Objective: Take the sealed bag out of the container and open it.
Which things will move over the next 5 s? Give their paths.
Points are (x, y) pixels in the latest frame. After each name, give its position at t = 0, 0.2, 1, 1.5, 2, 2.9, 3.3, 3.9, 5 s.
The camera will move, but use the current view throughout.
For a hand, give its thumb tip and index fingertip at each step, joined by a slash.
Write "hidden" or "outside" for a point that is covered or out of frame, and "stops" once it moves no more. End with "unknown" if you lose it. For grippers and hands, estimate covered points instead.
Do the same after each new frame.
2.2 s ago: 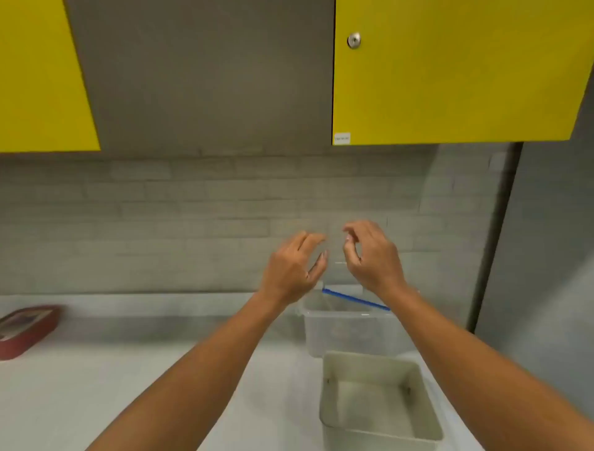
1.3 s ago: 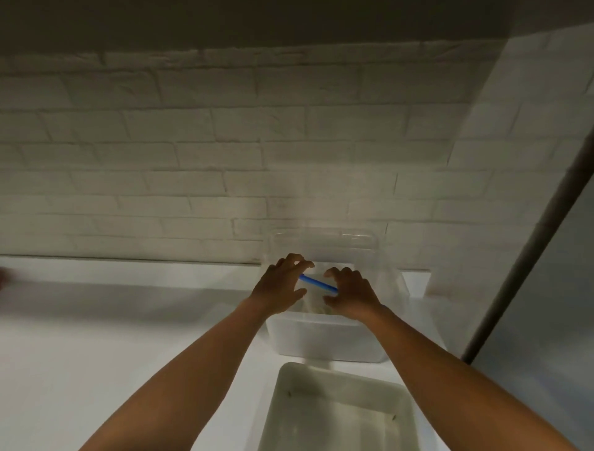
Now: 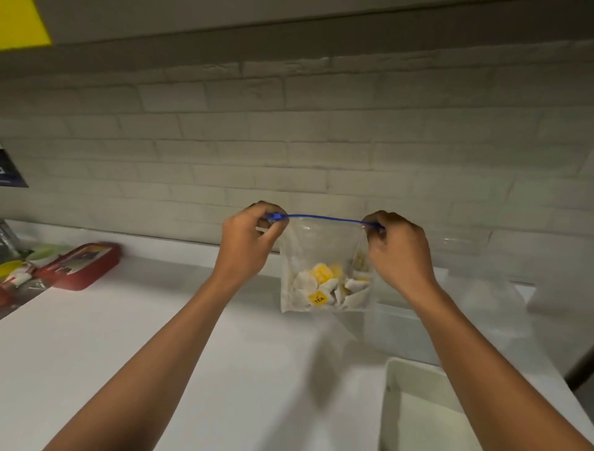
clear zip bag with blue seal: (326, 267) (297, 301) (280, 382) (278, 395) (302, 379) (291, 382) (279, 383) (282, 384) (274, 390)
left hand: (284, 221)/(286, 218) (253, 264)/(254, 261) (259, 373)/(256, 365) (265, 373)/(271, 371) (243, 369)/(250, 366) (277, 367)/(275, 348) (248, 350)/(252, 325) (254, 370)/(261, 334) (275, 396)/(254, 367)
right hand: (376, 227)/(366, 224) (342, 267)/(331, 262) (293, 369)/(289, 348) (274, 372)/(276, 371) (348, 358)/(349, 357) (293, 378)/(299, 384) (319, 363)/(311, 346) (313, 372)/(312, 341) (301, 377)/(293, 367)

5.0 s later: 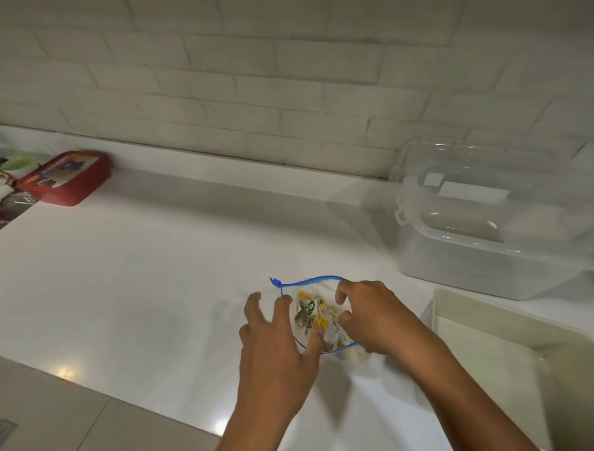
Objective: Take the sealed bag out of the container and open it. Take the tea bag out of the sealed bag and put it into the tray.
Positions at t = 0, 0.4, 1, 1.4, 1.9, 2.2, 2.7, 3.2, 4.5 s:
clear zip bag with blue seal: (317, 321) (320, 317) (306, 302) (299, 303) (305, 309) (309, 310) (305, 311) (312, 300) (312, 300)
tea bag with yellow tag: hidden hidden hidden hidden hidden hidden hidden (310, 286) (463, 339)
tea bag with yellow tag: hidden hidden hidden hidden hidden hidden (291, 297) (292, 290) (453, 357)
left hand: (323, 330)/(294, 298) (269, 298)/(283, 270) (269, 291)/(287, 252) (271, 289)/(282, 263) (282, 292)/(286, 263) (286, 281)/(282, 284) (281, 297)/(277, 302) (290, 288)/(287, 291) (450, 359)/(441, 362)
right hand: (348, 308)/(337, 297) (356, 281)/(327, 265) (335, 304)/(327, 280) (312, 284)/(309, 282) (307, 283)/(300, 282) (325, 275)/(308, 276) (328, 294)/(320, 293) (317, 285)/(317, 292) (464, 344)/(465, 332)

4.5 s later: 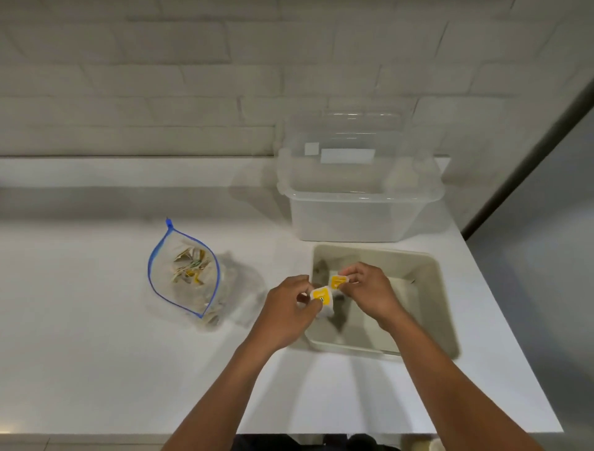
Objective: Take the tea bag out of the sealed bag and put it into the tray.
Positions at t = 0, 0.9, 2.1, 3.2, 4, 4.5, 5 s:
tea bag with yellow tag: (338, 284) (324, 278) stops
tea bag with yellow tag: (322, 299) (323, 313) (321, 313) (337, 288) (336, 281) (336, 280) (329, 281)
left hand: (320, 302)/(313, 306) (323, 314)/(319, 322) (323, 313)/(316, 320) (314, 295)/(306, 281) (314, 298)/(307, 285) (315, 296)/(307, 282) (244, 262)/(246, 251)
right hand: (341, 288)/(339, 277) (324, 277)/(327, 286) (326, 278)/(327, 287) (350, 293)/(343, 291) (344, 276)/(351, 292) (344, 278)/(352, 290) (265, 256)/(256, 257)

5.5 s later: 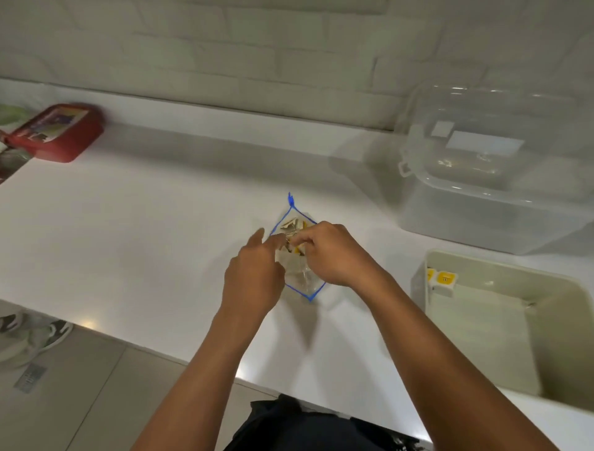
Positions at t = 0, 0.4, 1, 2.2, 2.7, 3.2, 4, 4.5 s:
tea bag with green tag: hidden hidden hidden (295, 234) (303, 243) (314, 230) (314, 234) (310, 243)
white tea bag: hidden hidden hidden hidden (281, 252) (283, 232) (291, 232) (288, 234)
left hand: (273, 263)/(282, 232) (276, 261)/(277, 224) (279, 259)/(282, 227) (275, 251)/(272, 227) (273, 245)/(271, 249) (286, 231)/(272, 238) (282, 216)/(281, 227) (290, 220)/(290, 226)
right hand: (314, 246)/(289, 248) (307, 241)/(301, 238) (320, 239)/(309, 236) (302, 233)/(298, 234) (306, 239)/(307, 246) (309, 224)/(318, 229) (314, 222)/(314, 235) (303, 233)/(302, 220)

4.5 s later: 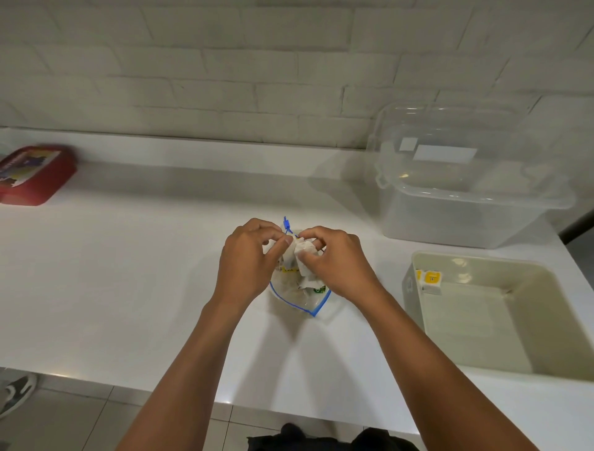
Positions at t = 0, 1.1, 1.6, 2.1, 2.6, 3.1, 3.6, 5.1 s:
tea bag with green tag: (307, 258) (359, 251) (495, 240) (541, 249) (487, 282) (474, 280) (475, 278) (477, 276)
white tea bag: (286, 251) (331, 250) (434, 241) (457, 259) (444, 276) (442, 273) (438, 275) (446, 275)
left hand: (286, 238)/(287, 243) (333, 246)/(338, 244) (435, 232)/(435, 232) (454, 255)/(455, 257) (442, 270)/(442, 270) (438, 270)/(439, 270) (433, 272)/(436, 272) (441, 270)/(444, 270)
right hand: (300, 248)/(297, 236) (347, 240)/(351, 242) (453, 236)/(458, 235) (499, 252)/(505, 251) (476, 285)/(474, 291) (462, 270)/(471, 283) (462, 288)/(469, 293) (498, 302)/(488, 310)

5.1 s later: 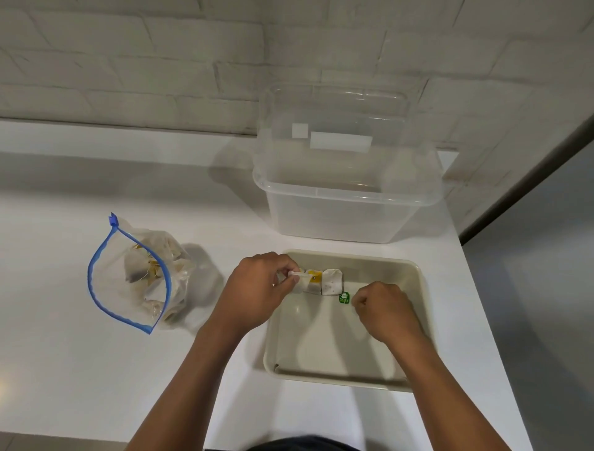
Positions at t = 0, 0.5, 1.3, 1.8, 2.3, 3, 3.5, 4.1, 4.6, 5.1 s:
white tea bag: (300, 282) (305, 285) (301, 286) (319, 285) (352, 296) (352, 284) (353, 285) (351, 283) (349, 283) hidden
left hand: (295, 276)/(298, 277) (299, 280)/(302, 279) (292, 273)/(295, 274) (304, 273)/(306, 272) (306, 265)/(309, 250) (288, 271)/(279, 241) (288, 273)/(283, 245) (289, 272)/(285, 247) (289, 274)/(286, 250) (275, 269)/(277, 259)
right hand: (368, 304)/(356, 313) (358, 299)/(353, 312) (333, 300)/(327, 286) (337, 288)/(329, 277) (365, 299)/(364, 310) (362, 277)/(363, 289) (357, 280)/(366, 294) (356, 275)/(366, 286) (362, 274)/(365, 288) (303, 271)/(296, 267)

